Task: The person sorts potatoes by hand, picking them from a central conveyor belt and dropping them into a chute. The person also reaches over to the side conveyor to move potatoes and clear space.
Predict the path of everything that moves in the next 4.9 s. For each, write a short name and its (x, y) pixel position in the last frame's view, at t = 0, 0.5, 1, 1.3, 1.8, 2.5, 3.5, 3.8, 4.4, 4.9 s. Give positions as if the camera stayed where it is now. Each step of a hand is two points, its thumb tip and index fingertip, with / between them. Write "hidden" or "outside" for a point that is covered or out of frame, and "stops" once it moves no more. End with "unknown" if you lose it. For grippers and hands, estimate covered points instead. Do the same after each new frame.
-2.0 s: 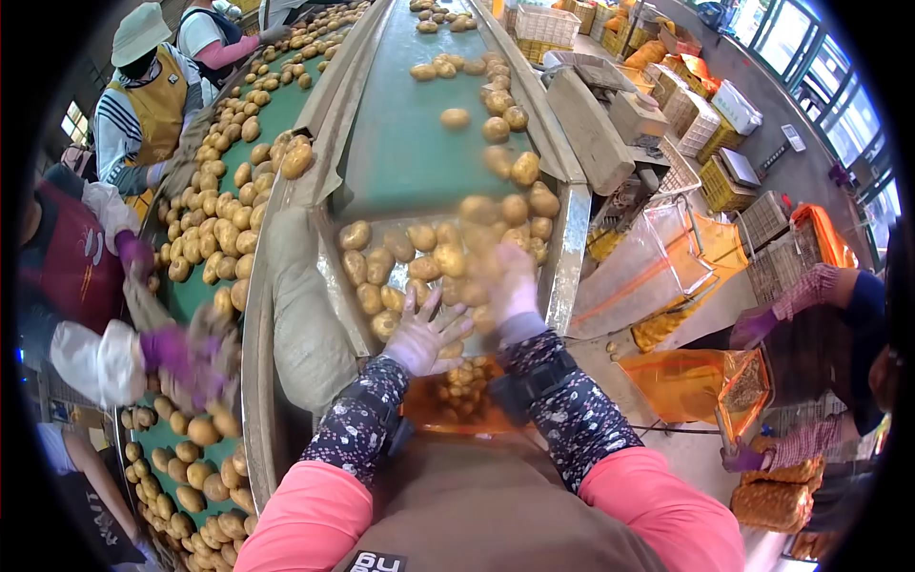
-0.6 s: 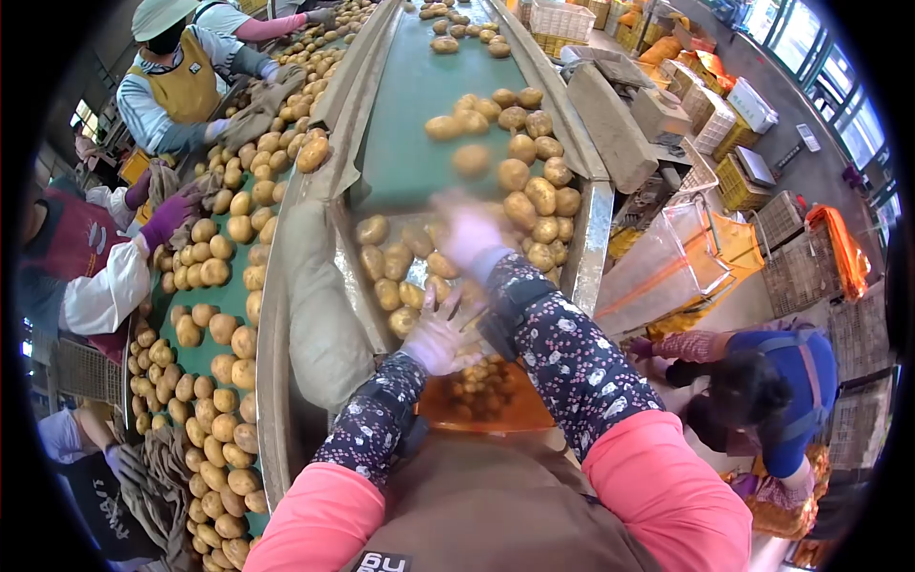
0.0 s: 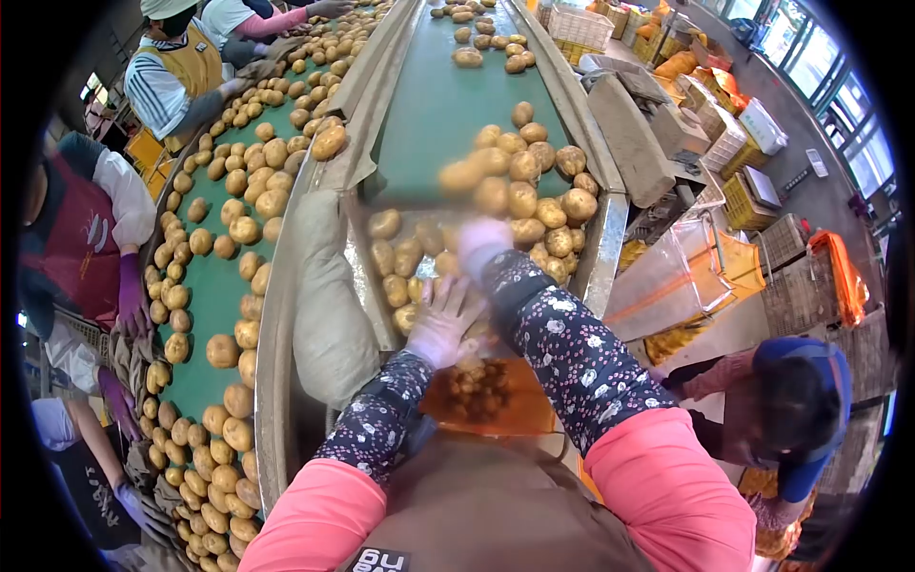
small brown potato: hidden hidden (508, 265) (519, 282) hidden hidden hidden hidden hidden hidden
tan potato: hidden hidden hidden hidden hidden hidden hidden hidden (510, 274) (506, 300)
left hand: (477, 342)/(478, 304) (479, 356)/(489, 314) (478, 339)/(478, 303) (479, 343)/(482, 308) (477, 354)/(487, 319) (477, 332)/(474, 288) (481, 364)/(480, 336) (483, 365)/(485, 336) (484, 341)/(496, 316) (482, 344)/(494, 321)
right hand: (468, 249)/(470, 244) (472, 253)/(478, 234) (527, 249)/(499, 250) (533, 259)/(507, 264) (498, 248)/(522, 207) (496, 296)/(515, 251) (466, 278)/(463, 263) (462, 285)/(465, 272) (507, 270)/(491, 253) (502, 286)/(495, 268)

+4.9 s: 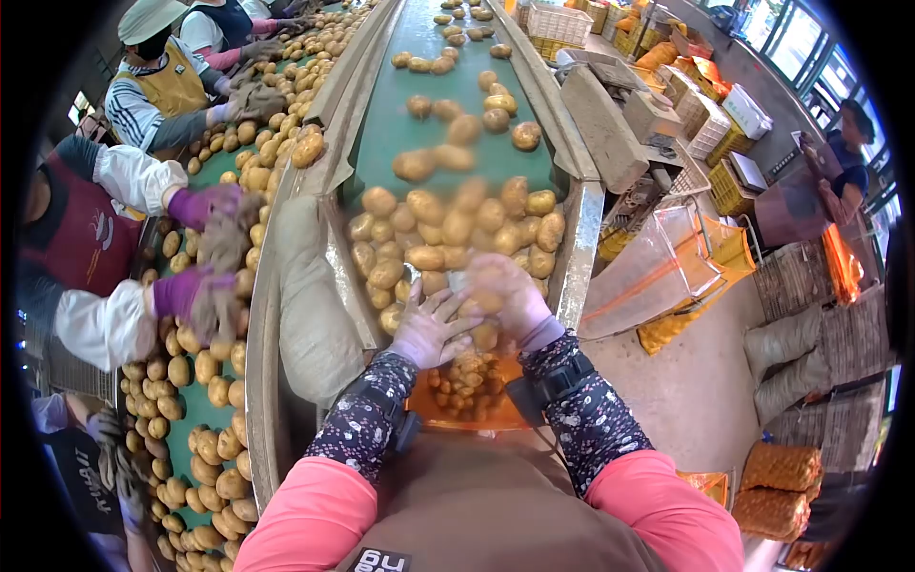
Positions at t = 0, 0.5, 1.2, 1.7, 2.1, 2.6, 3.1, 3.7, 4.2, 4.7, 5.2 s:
tan potato: (486, 295) (359, 247) hidden hidden hidden hidden hidden hidden hidden hidden hidden
brown oval potato: hidden hidden hidden (508, 231) (282, 254) hidden hidden hidden hidden hidden hidden
tan oval potato: hidden hidden hidden hidden hidden hidden hidden hidden hidden (449, 193) (297, 116)
left hand: (467, 341)/(478, 317) (458, 339)/(467, 306) (466, 341)/(471, 306) (467, 341)/(471, 305) (464, 340)/(468, 311) (461, 338)/(464, 310) (459, 318)/(449, 299) (457, 314)/(463, 291) (442, 263)/(444, 227) (447, 273)/(450, 244) (461, 238)/(466, 214)
right hand: (481, 281)/(474, 264) (398, 239)/(380, 229) (489, 218)/(491, 197) (490, 244)/(496, 231) (409, 257)/(414, 206) (477, 296)/(483, 259) (442, 261)/(432, 230) (485, 230)/(491, 199) (460, 261)/(467, 236) (430, 215)/(427, 200) (413, 144)/(417, 106)

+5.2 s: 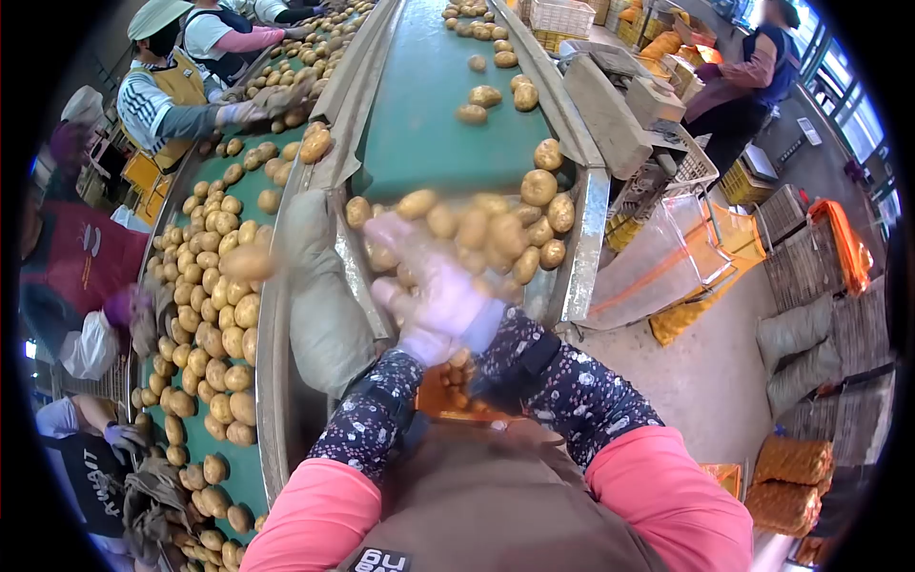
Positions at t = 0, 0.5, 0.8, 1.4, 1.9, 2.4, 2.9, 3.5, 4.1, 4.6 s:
brown potato: hidden hidden hidden (494, 170) (500, 187) (773, 84) hidden hidden hidden hidden
long yellow potato: hidden hidden hidden hidden hidden hidden hidden (508, 166) (522, 178) outside
left hand: (468, 335)/(470, 304) (454, 254)/(449, 228) (460, 255)/(463, 229) (481, 268)/(496, 247) (486, 265)/(501, 245) (495, 261)/(510, 239) (495, 264)/(507, 243) (491, 259)/(500, 228) (492, 270)/(506, 246) (495, 269)/(510, 244)
right hand: (399, 271)/(396, 214) (485, 231)/(493, 213) (485, 221)/(493, 197) (500, 181)/(493, 158) (502, 181)/(488, 170) (734, 66)/(757, 46) (538, 172)/(530, 141) (509, 176)/(507, 147) (523, 175)/(511, 177) outside

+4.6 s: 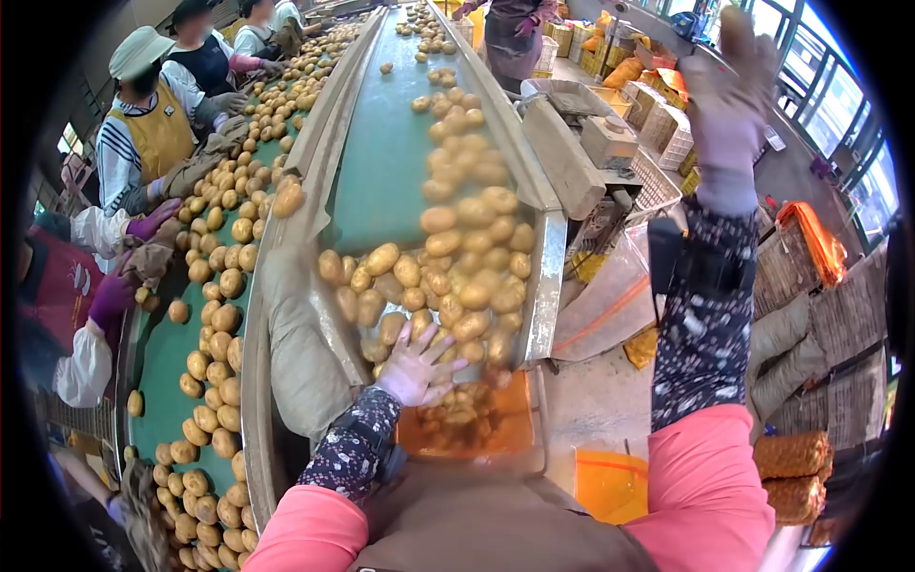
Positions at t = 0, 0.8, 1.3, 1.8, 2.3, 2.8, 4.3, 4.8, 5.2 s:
blemished yellow potato: hidden hidden hidden (456, 242) (473, 282) (206, 283) hidden hidden hidden
left hand: (450, 388)/(464, 362) (448, 385)/(458, 356) (449, 384)/(457, 355) (446, 385)/(456, 357) (445, 385)/(455, 355) (403, 329)/(417, 340) (438, 359)/(434, 324) (439, 373)/(445, 348) (437, 361)/(438, 327)
right hand: (687, 73)/(725, 47) (461, 305)/(465, 288) (478, 253)/(473, 247) (459, 253)/(456, 224) (458, 250)/(448, 241) (206, 307)/(221, 239) (438, 315)/(442, 293) (461, 285)/(443, 280) (449, 293)/(438, 280)

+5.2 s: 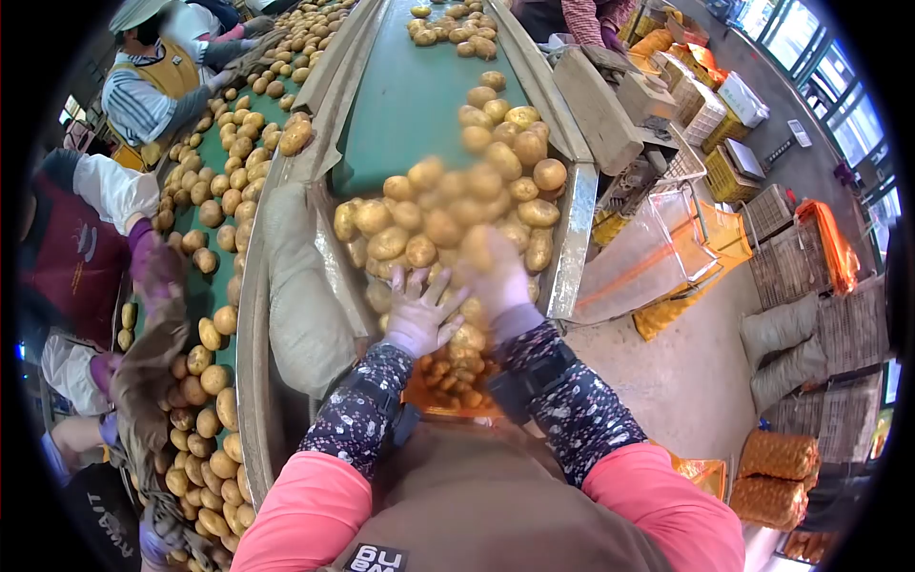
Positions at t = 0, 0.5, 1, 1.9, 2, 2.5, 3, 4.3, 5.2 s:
pair of yellow potatoes: hidden hidden hidden (363, 257) (367, 239) (454, 248) (794, 31) hidden hidden
left hand: (457, 320)/(460, 284) (458, 335)/(468, 309) (457, 325)/(453, 304) (458, 332)/(459, 306) (456, 337)/(460, 307) (467, 340)/(469, 320) (465, 342)/(474, 314) (452, 290)/(457, 267) (425, 257)/(429, 229)
right hand: (475, 247)/(463, 233) (476, 235)/(483, 185) (415, 246)/(414, 221) (358, 262)/(353, 238) (359, 234)/(354, 225) (482, 211)/(440, 203) (745, 17)/(800, 27) (472, 221)/(476, 177) (401, 163)/(391, 144)

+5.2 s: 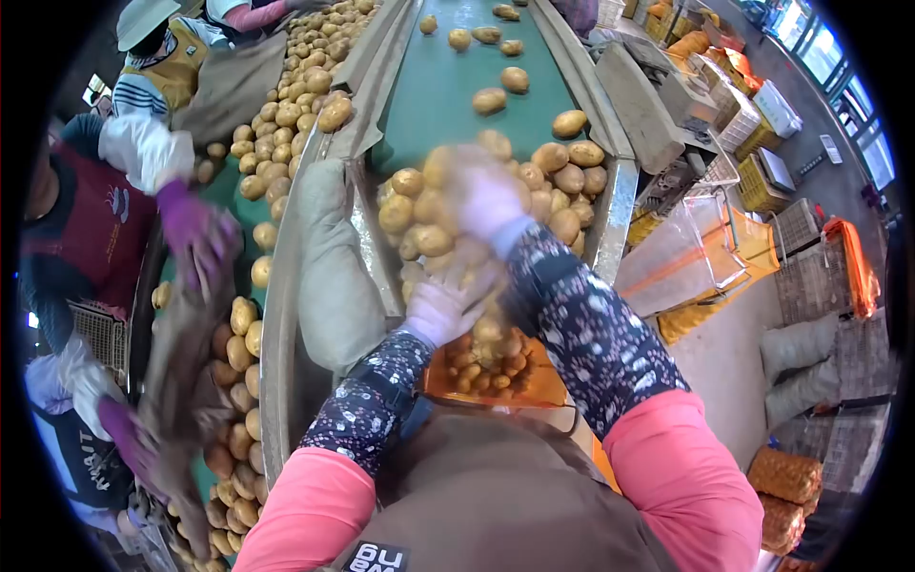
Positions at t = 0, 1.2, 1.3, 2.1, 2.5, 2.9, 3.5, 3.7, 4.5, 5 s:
left hand: (479, 305)/(486, 273) (517, 334)/(542, 313) (519, 335)/(545, 315) (494, 318)/(491, 279) (497, 326)/(497, 286) (506, 318)/(499, 272) (501, 351)/(515, 311) (501, 358)/(527, 315) (504, 357)/(532, 315) (510, 359)/(529, 318)

